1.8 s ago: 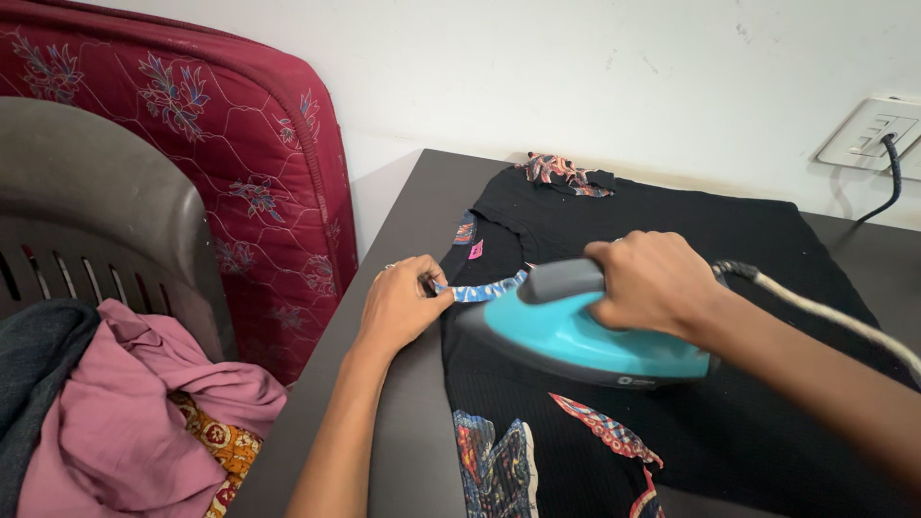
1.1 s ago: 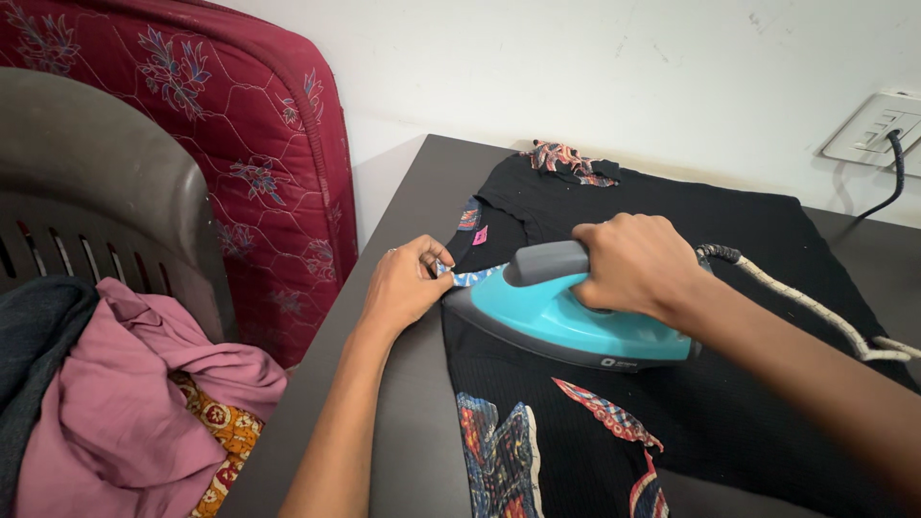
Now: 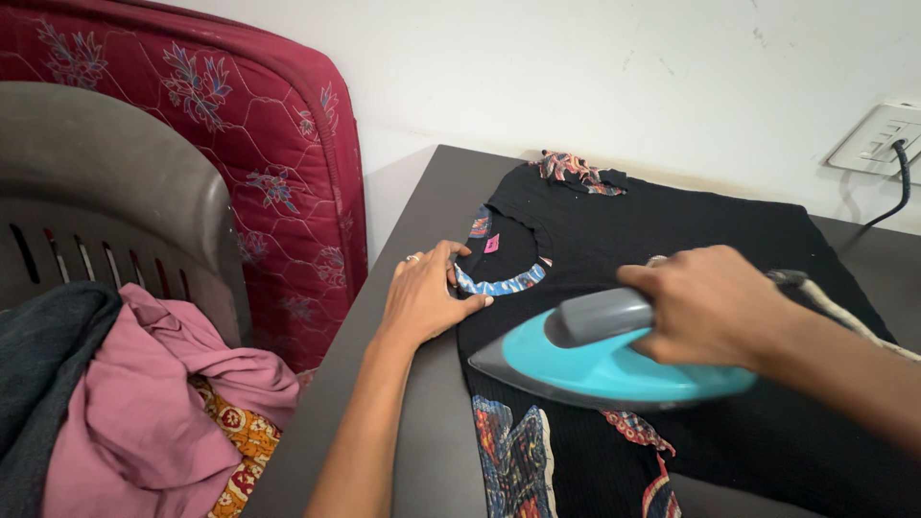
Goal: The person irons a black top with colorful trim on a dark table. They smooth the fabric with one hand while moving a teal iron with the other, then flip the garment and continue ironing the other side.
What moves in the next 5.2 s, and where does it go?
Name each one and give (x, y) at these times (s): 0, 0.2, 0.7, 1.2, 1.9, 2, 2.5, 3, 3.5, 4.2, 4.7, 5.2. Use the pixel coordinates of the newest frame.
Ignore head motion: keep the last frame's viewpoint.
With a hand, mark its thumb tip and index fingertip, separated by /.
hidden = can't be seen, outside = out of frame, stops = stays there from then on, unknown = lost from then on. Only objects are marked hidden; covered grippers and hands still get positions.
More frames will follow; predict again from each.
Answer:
teal and grey iron: (616, 357) (635, 406) (618, 408) (618, 448) (634, 453) (632, 479) (637, 493) (629, 466) (627, 497) (625, 497) (777, 473) (875, 425)
left hand: (488, 303)/(462, 256) (486, 304)/(464, 257) (480, 302)/(461, 261) (448, 379)/(438, 354) (457, 419)/(474, 363) (458, 420)/(474, 364) (454, 424)/(475, 371) (473, 428)/(480, 362) (469, 426)/(478, 359) (470, 427)/(483, 359) (469, 429)/(479, 360) (622, 451)/(576, 353)
right hand: (637, 339)/(627, 292) (663, 378)/(645, 339) (648, 386)/(631, 342) (643, 422)/(615, 369) (658, 427)/(635, 374) (661, 450)/(639, 406) (674, 469)/(644, 415) (653, 441)/(644, 399) (662, 475)/(627, 417) (659, 472)/(632, 418) (834, 459)/(788, 370) (905, 412)/(912, 350)

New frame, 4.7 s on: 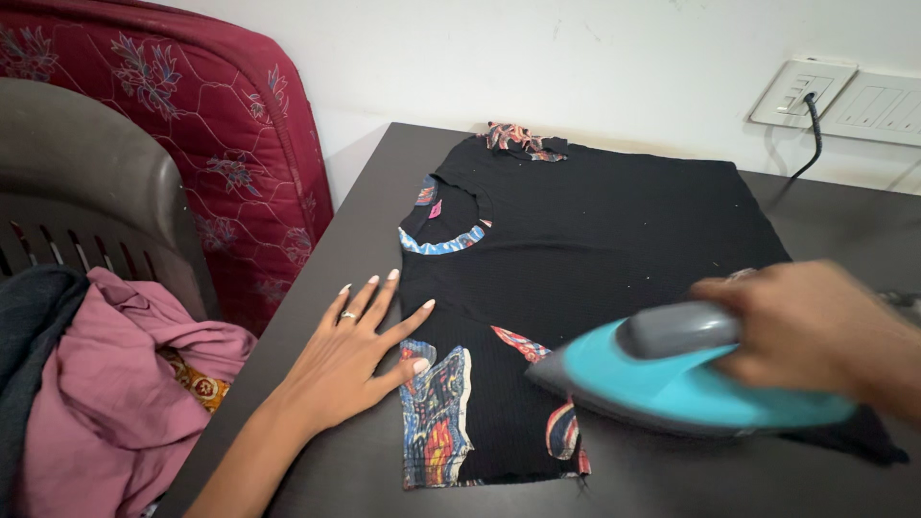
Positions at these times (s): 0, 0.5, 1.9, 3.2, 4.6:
teal and grey iron: (694, 378) (781, 334) (763, 357) (630, 302) (606, 255)
left hand: (424, 364)/(431, 304) (557, 368)/(519, 292) (561, 436)/(513, 307) (484, 223)/(494, 206) (478, 230)/(490, 205)
right hand: (736, 359)/(703, 291) (802, 318)/(811, 266) (790, 337)/(773, 294) (657, 277)/(637, 249) (614, 229)/(614, 211)

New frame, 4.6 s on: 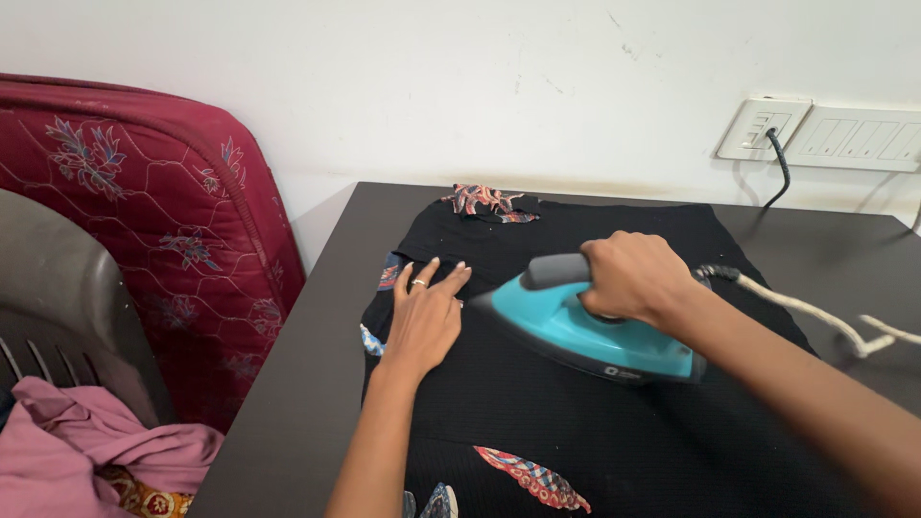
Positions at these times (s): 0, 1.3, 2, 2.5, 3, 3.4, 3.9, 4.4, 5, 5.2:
teal and grey iron: (593, 322) (650, 336) (678, 390) (710, 415) (746, 424) (762, 409) (757, 428) (776, 413) (811, 436) (806, 437)
left hand: (455, 301)/(465, 270) (466, 301)/(467, 270) (465, 302)/(467, 270) (464, 305)/(466, 272) (462, 305)/(464, 272) (515, 311)/(511, 286) (552, 342)/(529, 299) (555, 344)/(530, 298) (556, 350)/(531, 302) (556, 352)/(532, 303)
right hand: (599, 295)/(596, 272) (660, 305)/(655, 261) (707, 363)/(676, 317) (727, 386)/(697, 346) (762, 397)/(737, 363) (792, 388)/(761, 332) (792, 415)/(767, 369) (812, 401)/(779, 341) (840, 423)/(818, 365) (850, 420)/(825, 359)

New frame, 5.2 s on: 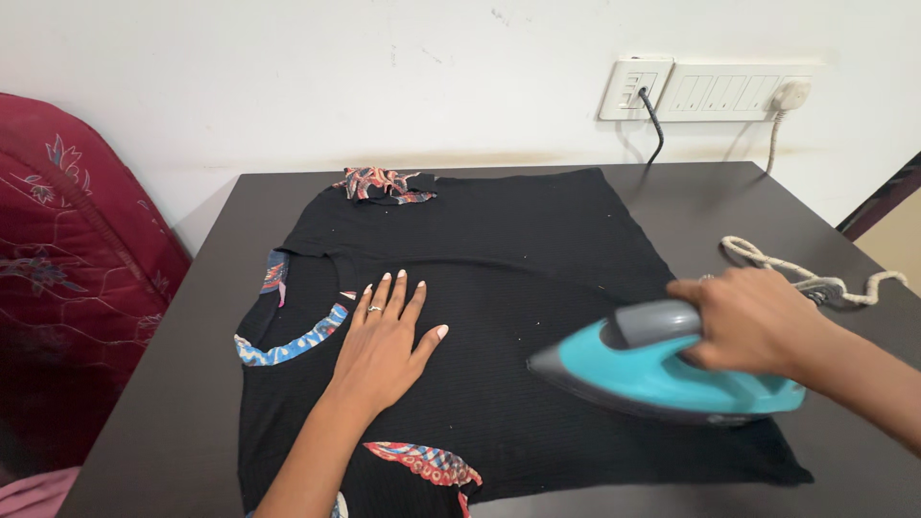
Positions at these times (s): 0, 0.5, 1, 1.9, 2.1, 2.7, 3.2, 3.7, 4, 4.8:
teal and grey iron: (669, 368) (672, 366) (726, 334) (603, 323) (618, 290) (603, 284) (612, 270) (648, 275) (680, 307) (698, 304)
left hand: (443, 329)/(418, 284) (445, 330)/(421, 287) (448, 332)/(422, 288) (472, 249)/(463, 229) (483, 267)/(463, 229) (491, 267)/(474, 237) (504, 281)/(475, 239) (511, 288)/(476, 239) stops
right hand: (699, 347)/(680, 296) (692, 360)/(669, 317) (713, 301)/(750, 289) (571, 279)/(562, 225) (585, 245)/(586, 198) (574, 244)/(572, 201) (584, 220)/(596, 182) (629, 226)/(644, 188) (658, 252)/(674, 211) (679, 254)/(693, 209)

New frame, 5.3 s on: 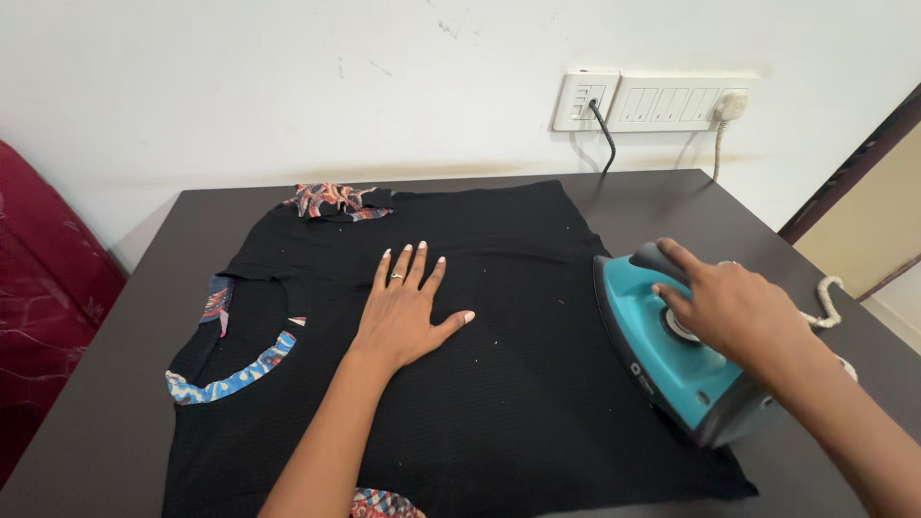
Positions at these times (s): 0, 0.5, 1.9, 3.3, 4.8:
teal and grey iron: (679, 341) (686, 365) (683, 374) (439, 307) (470, 277)
left hand: (473, 316)/(439, 264) (436, 307)/(410, 270) (450, 328)/(425, 283) (286, 255)/(274, 246) (347, 283)/(335, 251)
right hand: (659, 291)/(668, 242) (676, 332)/(665, 257) (682, 335)/(673, 267) (428, 283)/(384, 217) (466, 251)/(441, 192)

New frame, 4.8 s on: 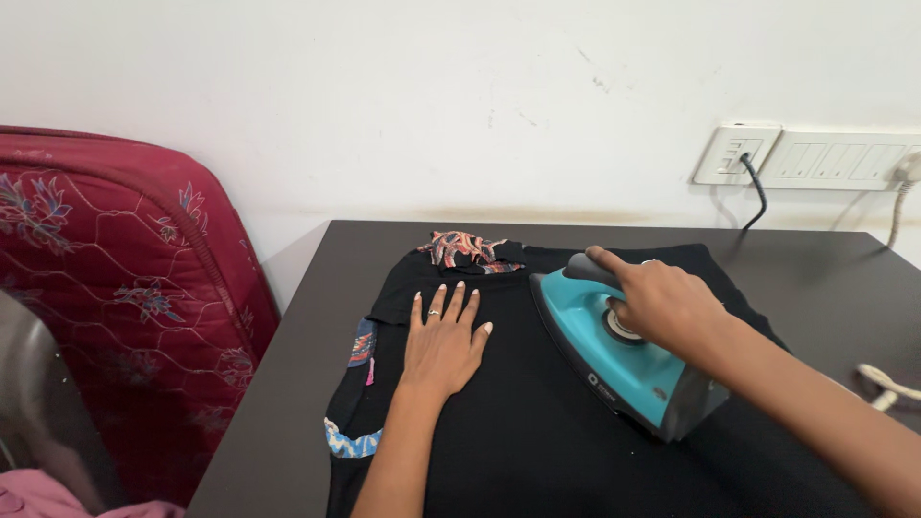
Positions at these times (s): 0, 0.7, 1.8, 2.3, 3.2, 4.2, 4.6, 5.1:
teal and grey iron: (623, 340) (668, 367) (759, 376) (766, 372) (826, 376) outside outside outside
left hand: (486, 326)/(473, 291) (485, 329)/(470, 293) (484, 331)/(470, 293) (589, 323)/(583, 294) (606, 334)/(587, 295) (544, 381)/(520, 330) stops
right hand: (621, 312)/(596, 247) (665, 331)/(646, 261) (762, 336)/(749, 273) (765, 331)/(746, 268) (830, 329)/(817, 267) outside outside outside

